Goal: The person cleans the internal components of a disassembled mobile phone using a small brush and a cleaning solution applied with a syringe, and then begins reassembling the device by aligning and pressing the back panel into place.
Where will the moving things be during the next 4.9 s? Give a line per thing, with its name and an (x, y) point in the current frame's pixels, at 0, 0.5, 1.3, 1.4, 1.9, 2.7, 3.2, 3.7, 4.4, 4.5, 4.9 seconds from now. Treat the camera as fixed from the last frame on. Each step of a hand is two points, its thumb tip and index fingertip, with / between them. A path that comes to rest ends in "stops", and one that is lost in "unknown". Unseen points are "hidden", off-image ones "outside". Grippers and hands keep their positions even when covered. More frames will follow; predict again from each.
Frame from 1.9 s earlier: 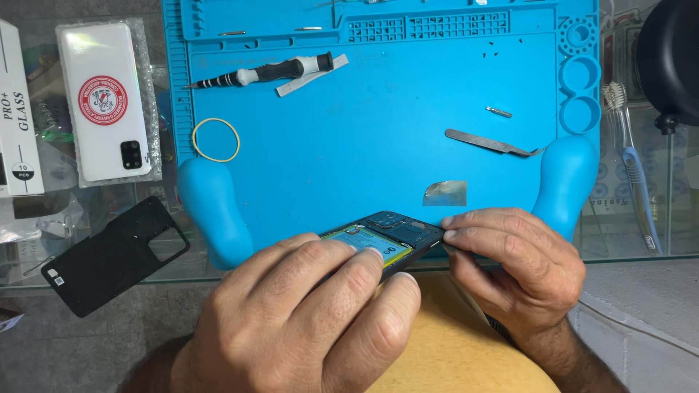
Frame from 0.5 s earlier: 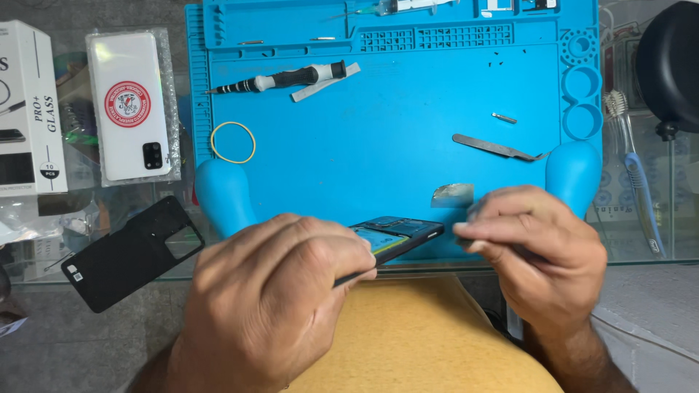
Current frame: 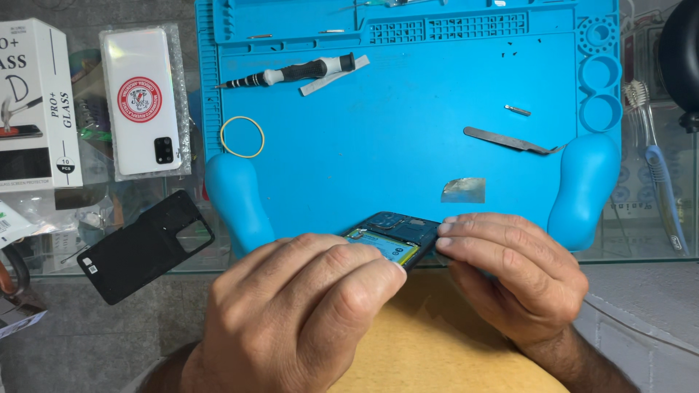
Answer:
opened black phone with exposed battery: (369, 254) (367, 253) (370, 253) (373, 254) (372, 252) (371, 252) (366, 252) (367, 253) (363, 240) stops
narrow thin metal pry strip: hidden hidden hidden hidden hidden hidden (444, 245) (443, 246) (448, 224) (451, 222) (444, 230)
left hand: (371, 274)/(393, 282) (372, 277)/(389, 284) (373, 274)/(393, 284) (376, 273)/(397, 284) (373, 276)/(393, 287) (361, 278)/(382, 285) (362, 270)/(373, 281) (357, 269)/(374, 283) (353, 247)/(375, 267) (355, 241)/(377, 258) (350, 239)/(377, 252)
right hand: (444, 257)/(446, 247) (442, 253)/(441, 248) (441, 247)/(443, 247) (441, 245)/(443, 246) (439, 259)/(443, 244) (445, 247)/(450, 244) (447, 242)/(450, 242) (445, 243)/(451, 241) (454, 236)/(470, 219) (459, 226)/(468, 217) (440, 242)/(448, 229)

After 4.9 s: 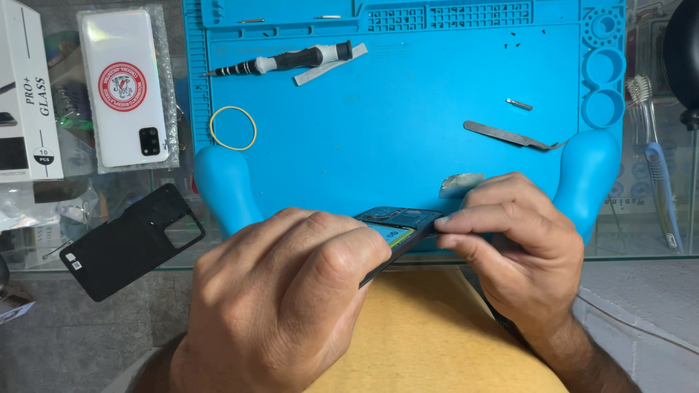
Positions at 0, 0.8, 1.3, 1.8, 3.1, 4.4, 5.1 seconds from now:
opened black phone with exposed battery: (363, 242) (362, 245) (363, 252) (366, 252) (293, 217) (290, 256) (280, 261)
narrow thin metal pry strip: (443, 229) (427, 250) (417, 271) (417, 276) (456, 192) (453, 190) (450, 190)
left hand: (349, 243)/(377, 257) (350, 256)/(370, 270) (348, 276)/(369, 282) (360, 278)/(375, 288) (271, 230)/(253, 220) (255, 261)/(245, 256) (251, 254)/(239, 259)
right hand: (440, 242)/(448, 229) (437, 248)/(440, 244) (425, 267)/(427, 257) (421, 288)/(420, 261) (466, 209)/(467, 201) (455, 212)/(450, 200) (451, 214)/(447, 202)

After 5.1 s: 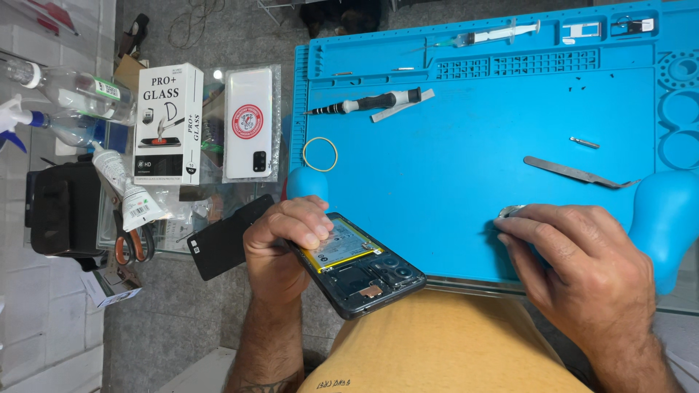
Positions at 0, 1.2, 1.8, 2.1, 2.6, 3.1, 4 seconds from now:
opened black phone with exposed battery: (345, 259) (348, 260) (356, 255) (379, 245) (391, 235) (395, 222) (427, 237)
left hand: (324, 250)/(315, 252) (326, 251)/(317, 254) (335, 257)/(326, 253) (359, 261)/(367, 264) (380, 253)/(388, 253) (398, 210)/(418, 196) (445, 205)/(471, 219)
right hand: (506, 238)/(502, 226) (503, 241)/(503, 226) (517, 235)/(505, 216) (533, 223)/(532, 222) (498, 259)/(485, 247) (489, 241)/(479, 231) (488, 250)/(481, 243)

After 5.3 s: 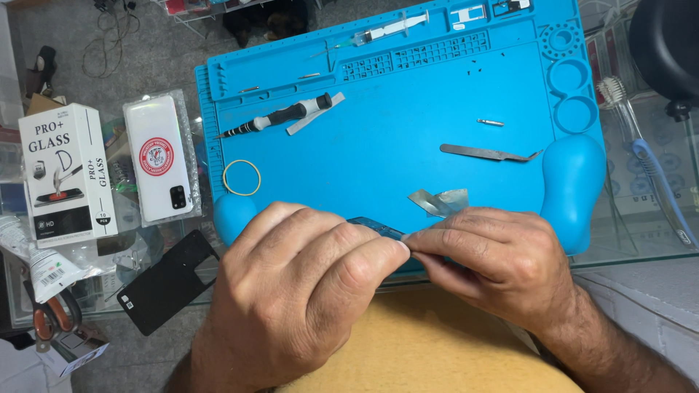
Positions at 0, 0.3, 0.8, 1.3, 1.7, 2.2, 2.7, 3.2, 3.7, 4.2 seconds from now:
opened black phone with exposed battery: (363, 228) (365, 228) (368, 227) (369, 223) (371, 223) (373, 222) (295, 260) (272, 267) (303, 243) (316, 240)
narrow thin metal pry strip: (427, 203) (427, 203) (427, 203) (427, 203) (427, 203) (427, 203) (427, 203) (417, 204) (446, 200) (434, 203)
left hand: (383, 262)/(399, 255) (390, 265)/(399, 259) (387, 265)/(404, 257) (393, 254)/(403, 255) (404, 252)/(407, 253) (405, 253)/(407, 251) (289, 274)/(262, 275) (266, 279)/(250, 281) (299, 282)/(294, 271) (309, 269)/(308, 258)
right hand: (417, 259)/(411, 250) (417, 261)/(412, 253) (415, 259)/(415, 255) (416, 262)/(417, 253) (420, 261)/(419, 253) (424, 251)/(422, 251) (463, 216)/(453, 202) (423, 221)/(438, 205) (459, 198)/(467, 207) (464, 202)/(454, 202)

